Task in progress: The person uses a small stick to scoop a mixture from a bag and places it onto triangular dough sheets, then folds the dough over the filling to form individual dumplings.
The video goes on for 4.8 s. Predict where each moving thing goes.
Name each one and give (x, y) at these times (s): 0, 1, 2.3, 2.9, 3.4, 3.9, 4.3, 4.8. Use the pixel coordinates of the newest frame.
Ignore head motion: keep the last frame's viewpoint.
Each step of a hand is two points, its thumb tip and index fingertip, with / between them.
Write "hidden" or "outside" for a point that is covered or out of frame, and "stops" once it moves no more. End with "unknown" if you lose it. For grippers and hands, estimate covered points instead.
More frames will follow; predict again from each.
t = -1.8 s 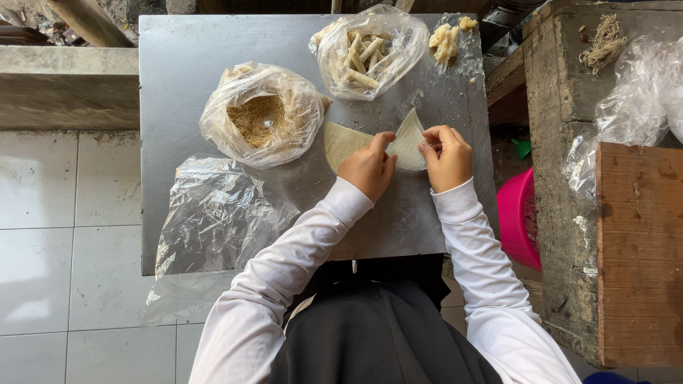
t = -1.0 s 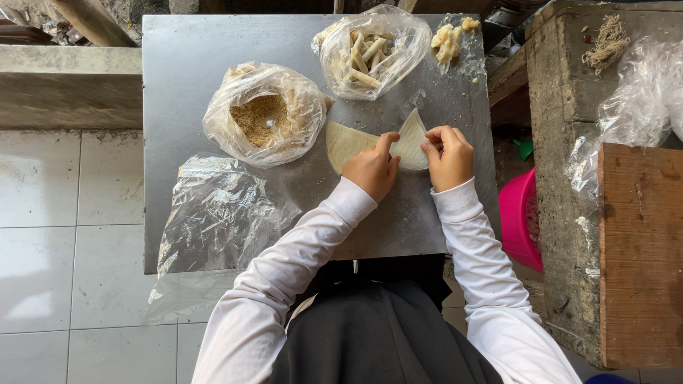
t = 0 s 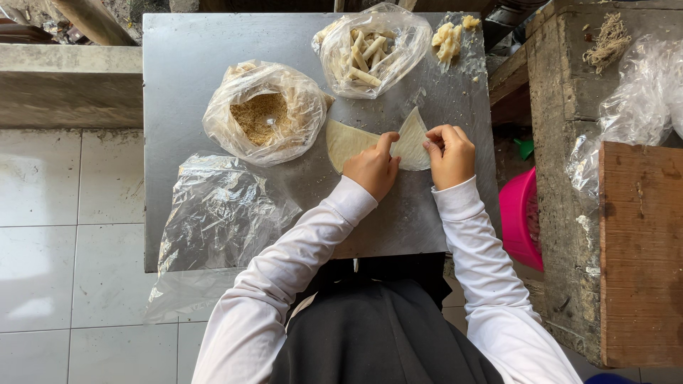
triangular dough sheet: (412, 144) (416, 131) (416, 131) (416, 131) hidden hidden hidden hidden
triangular dough sheet: hidden (386, 166) (449, 141) (424, 148) (417, 145) stops
triangular dough sheet: hidden hidden (393, 149) (377, 195) hidden hidden hidden hidden
left hand: (397, 159)/(395, 136) (378, 136)/(382, 119) (356, 126)/(377, 120) (391, 156)/(395, 145) (410, 165)/(411, 138) (403, 166)/(403, 148) stops
right hand: (427, 141)/(431, 136) (396, 174)/(395, 167) (480, 139)/(468, 132) (451, 143)/(445, 136) (427, 153)/(428, 145) (424, 149)/(428, 142) stops

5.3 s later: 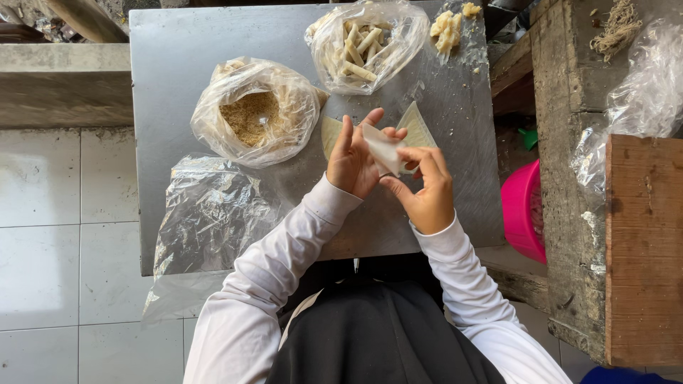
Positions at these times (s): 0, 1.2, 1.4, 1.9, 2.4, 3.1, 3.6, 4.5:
triangular dough sheet: (385, 150) (416, 159) (410, 151) (413, 155) (401, 148) (401, 148) (401, 148) hidden
triangular dough sheet: hidden hidden hidden hidden (344, 144) (354, 133) (393, 152) (413, 173)
triangular dough sheet: hidden hidden hidden hidden hidden hidden (367, 151) (341, 119)
left hand: (342, 121)/(380, 115) (405, 170)/(402, 155) (401, 166)/(395, 152) (400, 171)/(395, 146) (400, 167)/(388, 142) (348, 142)/(351, 123) (387, 155)/(364, 115) (389, 160)/(375, 121)
right hand: (379, 184)/(400, 155) (441, 163)/(445, 155) (434, 158)/(434, 154) (430, 162)/(429, 157) (428, 161)/(431, 157) (383, 167)/(385, 156) (400, 156)/(395, 148) (436, 166)/(429, 161)

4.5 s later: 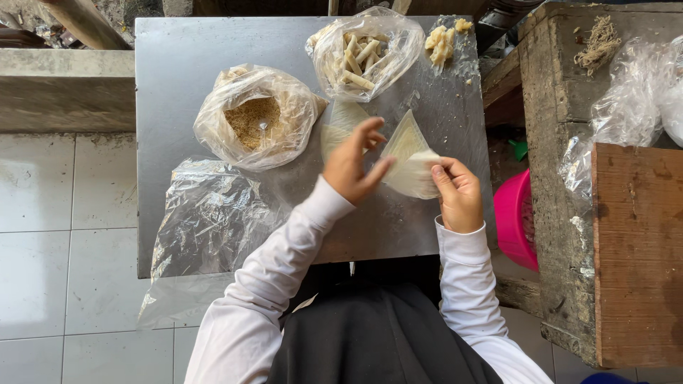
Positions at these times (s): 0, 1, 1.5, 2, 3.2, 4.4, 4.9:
triangular dough sheet: (346, 119) (349, 119) (356, 116) (355, 115) (411, 176) stops
left hand: (391, 159)/(378, 121) (398, 175)/(399, 147) (358, 142)/(350, 115) (351, 128)/(358, 114) (402, 179)/(400, 155) (399, 177)/(399, 151) (393, 177)/(401, 156)
right hand: (437, 168)/(429, 162) (424, 165)/(424, 158) (427, 168)/(435, 157) (422, 172)/(427, 163) (429, 172)/(429, 161) (475, 91)/(459, 66) (473, 87)/(449, 77)

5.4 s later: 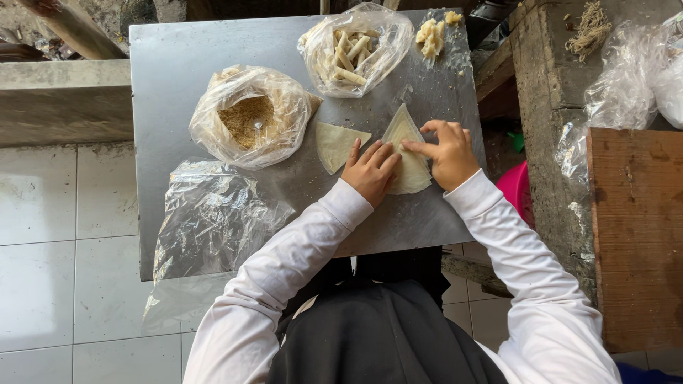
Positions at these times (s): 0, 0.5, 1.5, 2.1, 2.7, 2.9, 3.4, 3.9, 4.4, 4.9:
small clear plastic spoon: (259, 126) (259, 126) (259, 126) (259, 126) (259, 126) (259, 126) (269, 121) (279, 116) (288, 111) (288, 96)
left hand: (391, 176)/(397, 154) (391, 185)/(399, 158) (391, 184)/(398, 156) (392, 185)/(400, 158) (397, 184)/(404, 155) (398, 174)/(404, 147) (400, 171)/(403, 148) (399, 170)/(402, 149) (400, 169)/(403, 153) (391, 181)/(395, 169)
right hand: (433, 150)/(406, 143) (428, 141)/(399, 137) (452, 102)/(417, 104) (435, 105)/(402, 103) (333, 135)/(325, 114) (261, 123)/(249, 113) (267, 141)/(247, 140) (249, 100)/(251, 100) (289, 83)/(283, 88) (307, 75)/(300, 77)

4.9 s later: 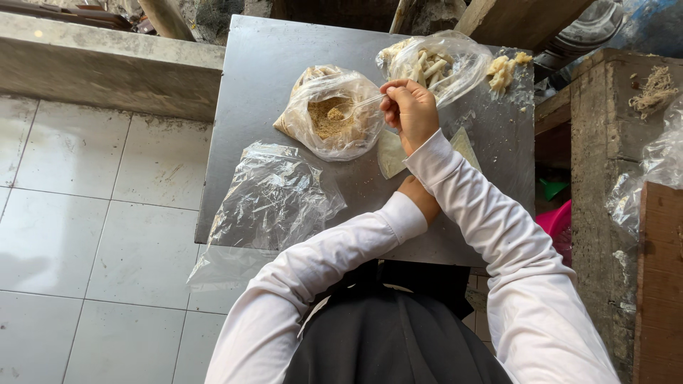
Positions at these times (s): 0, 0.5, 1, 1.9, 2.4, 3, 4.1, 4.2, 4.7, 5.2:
small clear plastic spoon: (365, 105) (475, 158) (476, 194) (358, 108) (333, 120) stops
left hand: (439, 202)/(444, 192) (432, 213)/(429, 184) (429, 209)/(432, 179) (429, 214)/(430, 191) (429, 211)/(434, 188) (452, 211)/(464, 188) (452, 211)/(470, 191) (450, 210)/(469, 191) (450, 191)/(461, 172) (454, 190)/(454, 175)
right hand: (393, 89)/(386, 90) (518, 159)/(511, 156) (506, 198)/(499, 196) (385, 113)/(377, 111) (480, 171)/(491, 154) (475, 212)/(484, 214) (466, 208)/(474, 203) (465, 208)/(469, 203) (458, 195)/(465, 187) (459, 194)/(466, 191)

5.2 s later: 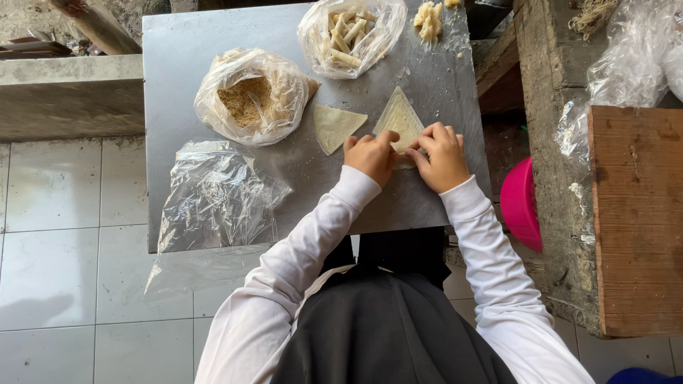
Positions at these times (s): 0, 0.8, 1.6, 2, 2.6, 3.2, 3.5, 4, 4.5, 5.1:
small clear plastic spoon: (255, 105) (255, 105) (255, 105) (255, 105) (255, 105) (257, 97) (258, 93) (275, 89) (314, 78) (434, 144)
triangular dough sheet: (402, 154) (404, 146) (392, 123) (389, 112) hidden hidden hidden hidden hidden hidden
left hand: (400, 153)/(396, 137) (399, 151)/(399, 131) (399, 146)/(382, 100) (394, 155)/(381, 104) (398, 157)/(385, 114) (399, 148)/(396, 141) (397, 144)/(393, 129) (393, 140)/(398, 130) (389, 156)/(388, 154) (382, 156)/(386, 123)
right hand: (407, 155)/(413, 151) (407, 149)/(411, 145) (406, 127)/(413, 109) (400, 117)/(407, 104) (346, 8)/outside (261, 102)/(261, 101) (253, 83)/(249, 80) (286, 64)/(276, 77) (355, 48)/(338, 56) (463, 132)/(448, 135)

